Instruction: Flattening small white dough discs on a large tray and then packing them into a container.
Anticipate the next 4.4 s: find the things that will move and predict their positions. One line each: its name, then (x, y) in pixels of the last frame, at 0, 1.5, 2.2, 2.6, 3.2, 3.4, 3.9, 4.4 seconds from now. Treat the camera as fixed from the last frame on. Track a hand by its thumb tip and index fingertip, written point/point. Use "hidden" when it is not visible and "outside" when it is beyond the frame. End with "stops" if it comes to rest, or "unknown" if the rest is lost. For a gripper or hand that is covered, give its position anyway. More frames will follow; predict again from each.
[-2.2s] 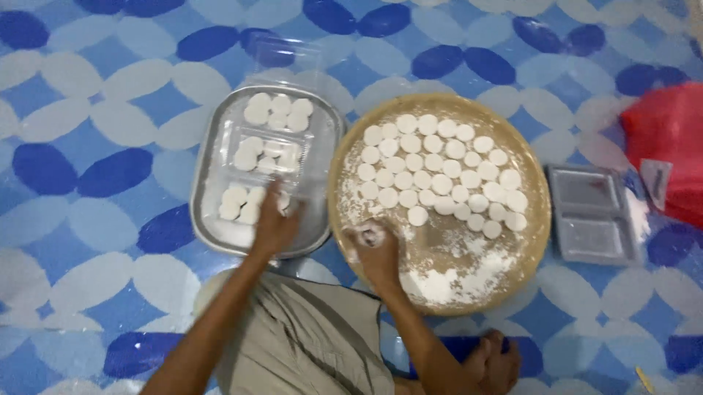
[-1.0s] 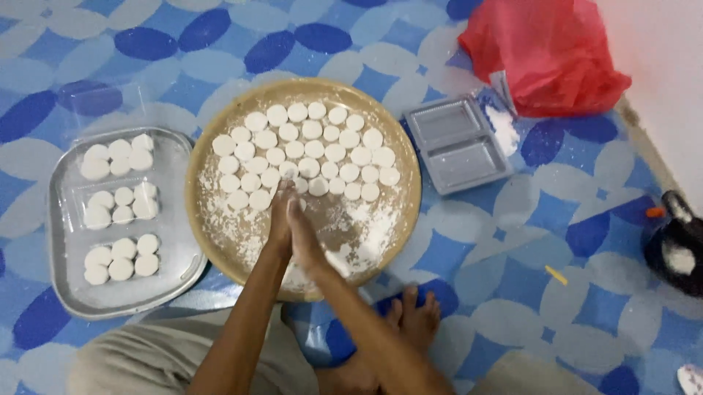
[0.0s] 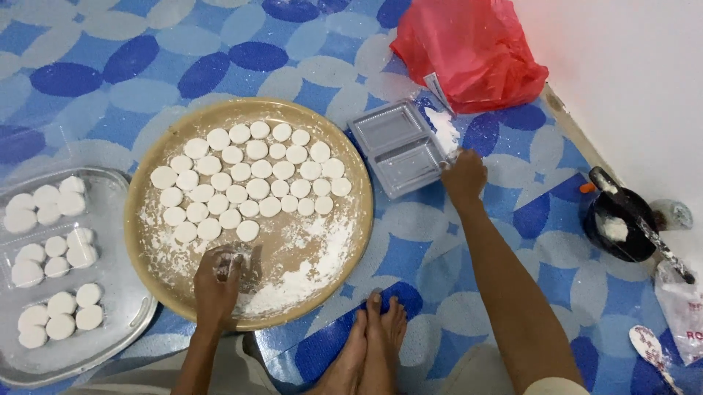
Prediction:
clear plastic clamshell container: (399, 149) (404, 151) (403, 152) (425, 116) (254, 221) (240, 250) (165, 239) (177, 237)
white dough disc: (247, 230) (247, 230) (247, 230) (247, 230) (247, 230) (247, 230) (247, 230) (290, 251)
left hand: (239, 264)/(234, 251) (243, 275)/(241, 252) (241, 274)/(239, 256) (241, 276)/(240, 250) (211, 246)/(179, 248) (192, 261)/(185, 251) (120, 250)/(119, 237) (126, 246)/(130, 236)
right hand: (445, 165)/(459, 152) (445, 171)/(459, 158) (443, 169)/(451, 171) (459, 139)/(466, 126) (290, 217)/(298, 199) (272, 247)/(270, 238) (253, 249)/(268, 227) (280, 247)/(294, 230)

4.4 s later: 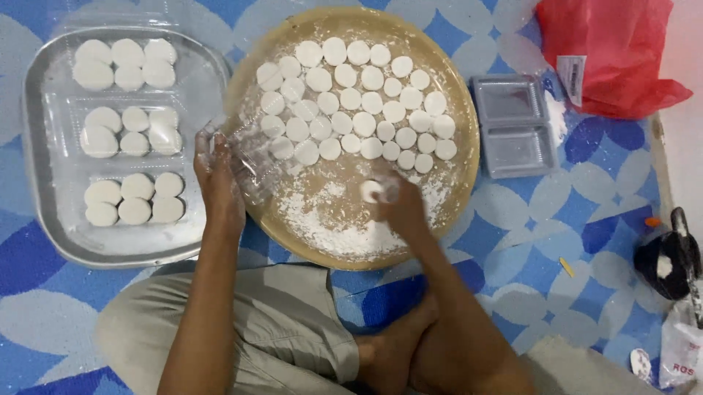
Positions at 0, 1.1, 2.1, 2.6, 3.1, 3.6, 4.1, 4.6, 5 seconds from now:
clear plastic clamshell container: (255, 140) (257, 135) (259, 142) (262, 141) (261, 139) (341, 164) (346, 165) (346, 165) (336, 166)
white dough disc: (371, 192) (398, 204) (363, 214) (345, 220) (353, 225) (417, 180) (394, 156) (385, 158) (346, 158)
left hand: (214, 138)/(214, 126) (231, 130)/(209, 132) (236, 135)/(218, 131) (238, 130)/(224, 125) (227, 142)/(221, 131) (290, 157)/(277, 148) (289, 155)/(279, 151) (299, 159)/(290, 152) (299, 158)/(294, 156)
right hand: (364, 186)/(378, 171) (396, 217)/(417, 198) (372, 221)/(394, 194) (345, 237)/(355, 203) (349, 228)/(356, 213) (418, 183)/(429, 182) (401, 175)/(421, 158) (384, 154)/(428, 153) (351, 159)/(359, 157)

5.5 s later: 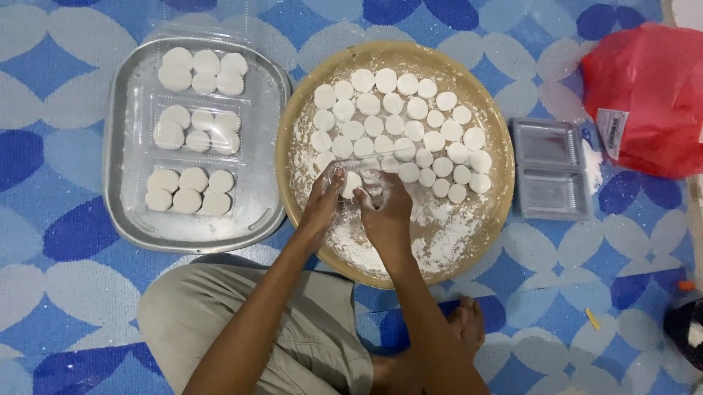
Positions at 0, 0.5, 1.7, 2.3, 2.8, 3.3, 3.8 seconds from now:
clear plastic clamshell container: (371, 176) (364, 174) (337, 153) stops
white dough disc: (350, 184) (347, 180) (327, 171) stops
white dough disc: (457, 193) (457, 193) (485, 210) (437, 239) (425, 242) (406, 254) (406, 257)
left hand: (346, 166)/(335, 165) (333, 163)/(319, 170) (331, 168)/(303, 156) (325, 169)/(315, 154) (325, 168)/(315, 154) (332, 166)/(310, 152) (325, 174)/(305, 157)
right hand: (358, 193)/(372, 182) (377, 186)/(384, 170) (481, 210)/(494, 205) (429, 246)/(443, 231) (417, 244)/(434, 229) (396, 258)/(413, 245) (406, 262)/(412, 252)

